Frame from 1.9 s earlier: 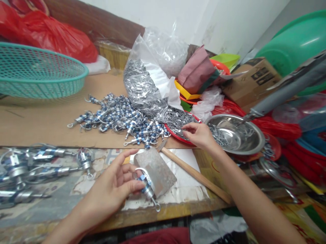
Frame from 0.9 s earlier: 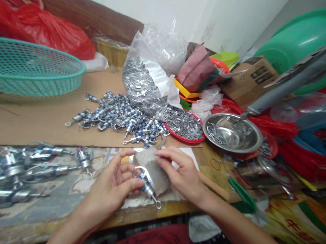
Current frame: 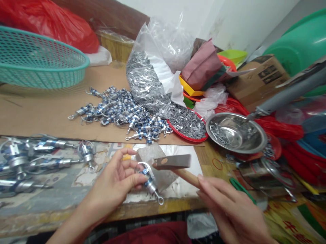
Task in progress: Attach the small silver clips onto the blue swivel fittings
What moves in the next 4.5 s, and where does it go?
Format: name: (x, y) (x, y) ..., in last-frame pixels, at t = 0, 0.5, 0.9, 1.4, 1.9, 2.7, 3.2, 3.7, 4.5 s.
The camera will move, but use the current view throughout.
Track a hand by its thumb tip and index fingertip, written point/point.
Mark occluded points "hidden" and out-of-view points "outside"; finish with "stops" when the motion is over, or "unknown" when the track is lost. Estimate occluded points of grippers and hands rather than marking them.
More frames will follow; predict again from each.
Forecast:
wooden-handled hammer: (190, 176) (190, 161) (193, 159) stops
blue and silver swivel fitting: (150, 183) (153, 179) (153, 177) (153, 175) (158, 179) (152, 181) (150, 182) stops
left hand: (148, 175)/(135, 155) (147, 174)/(150, 175) (147, 177)/(153, 175) (151, 178)/(156, 163) (154, 181)/(159, 182) (153, 182)/(147, 157) (149, 179)/(143, 157) stops
right hand: (207, 202)/(191, 181) (186, 144)/(181, 141) (189, 127)/(185, 128) (167, 173)/(155, 180) (166, 196)/(160, 192) (174, 145)/(170, 144) (190, 125)/(188, 125) (159, 163)/(155, 167) (149, 171)/(142, 174)

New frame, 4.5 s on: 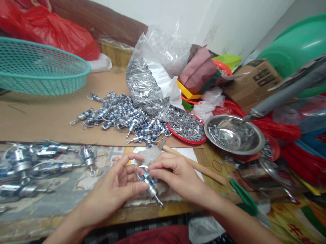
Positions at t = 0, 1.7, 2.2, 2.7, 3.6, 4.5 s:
wooden-handled hammer: (192, 163) (193, 158) (203, 171) stops
blue and silver swivel fitting: (149, 184) (108, 170) hidden hidden hidden hidden
blue and silver swivel fitting: (84, 116) (84, 116) (82, 116) (102, 133) (155, 179) (154, 185)
left hand: (149, 182)/(144, 161) (116, 176)/(114, 153) (96, 116)/(83, 110) unknown
right hand: (149, 173)/(142, 176) (190, 164)/(187, 153) (187, 133)/(184, 130) (189, 128)/(189, 128) (158, 173)/(159, 171) (160, 191)/(152, 186)

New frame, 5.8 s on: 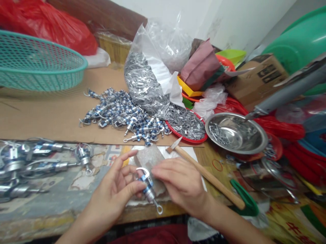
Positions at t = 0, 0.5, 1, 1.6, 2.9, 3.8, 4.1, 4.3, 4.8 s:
wooden-handled hammer: (203, 171) (203, 171) (203, 171) (195, 178) (202, 175) stops
blue and silver swivel fitting: (148, 188) (148, 188) (148, 188) (149, 187) (153, 180) (151, 178) (152, 181) (153, 179) (146, 180)
left hand: (147, 178)/(137, 152) (147, 178)/(137, 154) (147, 178)/(138, 154) (146, 177)/(137, 152) (147, 178)/(152, 175) (150, 174)/(157, 175) (148, 176)/(150, 179) (149, 175)/(149, 180) (147, 179)/(141, 161)
right hand: (163, 172)/(152, 174) (148, 179)/(146, 183) (184, 155)/(180, 149) (198, 197)/(187, 174) (189, 125)/(186, 124) (167, 177)/(149, 174) (157, 193)/(154, 184) (159, 187)/(151, 187) (149, 192)/(151, 180)

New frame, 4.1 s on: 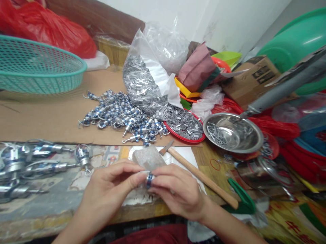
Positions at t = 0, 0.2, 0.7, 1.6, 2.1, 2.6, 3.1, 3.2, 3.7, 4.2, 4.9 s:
wooden-handled hammer: (198, 174) (198, 174) (198, 174) (198, 174) (198, 174) (198, 174) (198, 174) (198, 174) (191, 165) (185, 168) (197, 166)
blue and silver swivel fitting: (149, 180) (150, 178) (144, 178) (148, 174) (146, 176) (147, 176) (144, 174) (145, 175) (147, 176) (147, 176) (153, 176)
left hand: (145, 175)/(147, 178) (146, 174)/(146, 179) (145, 178)/(139, 161) (150, 168)/(142, 150) (149, 169)/(141, 148) (146, 170)/(141, 150) (146, 170)/(141, 150) (147, 170)/(141, 150) (147, 170)/(141, 150) (148, 170)/(139, 148) (148, 175)/(151, 176)
right hand: (154, 191)/(151, 182) (156, 186)/(148, 185) (146, 190)/(148, 178) (189, 134)/(186, 130) (191, 124)/(185, 121) (157, 167)/(151, 170) (150, 167)/(142, 164) (149, 167)/(141, 164) (183, 163)/(181, 158) (186, 179)/(169, 163) (188, 128)/(189, 125)

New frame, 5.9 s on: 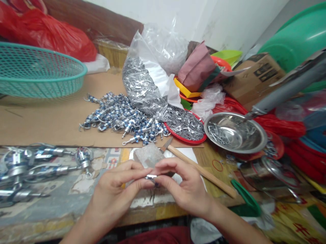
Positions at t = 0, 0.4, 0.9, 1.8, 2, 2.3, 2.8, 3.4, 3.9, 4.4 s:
wooden-handled hammer: (198, 169) (198, 169) (198, 169) (198, 169) (198, 169) (198, 169) (198, 169) (198, 169) (198, 169) (189, 162)
blue and silver swivel fitting: (152, 180) (153, 177) (148, 178) (147, 179) (148, 179) (148, 179) (149, 179) (148, 178) (145, 176) (149, 180)
left hand: (149, 179)/(158, 175) (147, 178)/(154, 181) (148, 184)/(144, 156) stops
right hand: (158, 178)/(154, 170) (166, 193)/(151, 190) (161, 163)/(158, 162) (164, 159)/(158, 161) (179, 138)/(174, 135) (185, 131)/(186, 129) (186, 128)/(186, 128) (153, 172)/(150, 176) (158, 190)/(146, 172) (181, 161)/(178, 147)

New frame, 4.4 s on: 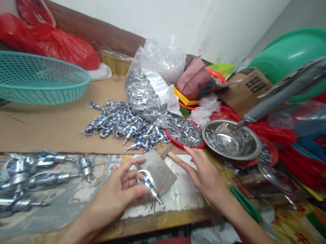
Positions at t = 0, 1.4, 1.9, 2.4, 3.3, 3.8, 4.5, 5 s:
wooden-handled hammer: (190, 169) (191, 170) (197, 174) stops
blue and silver swivel fitting: (137, 146) (137, 146) (137, 146) (134, 155) (151, 177) (148, 177) (151, 178) (155, 179)
right hand: (181, 168)/(178, 154) (186, 175)/(179, 168) unknown

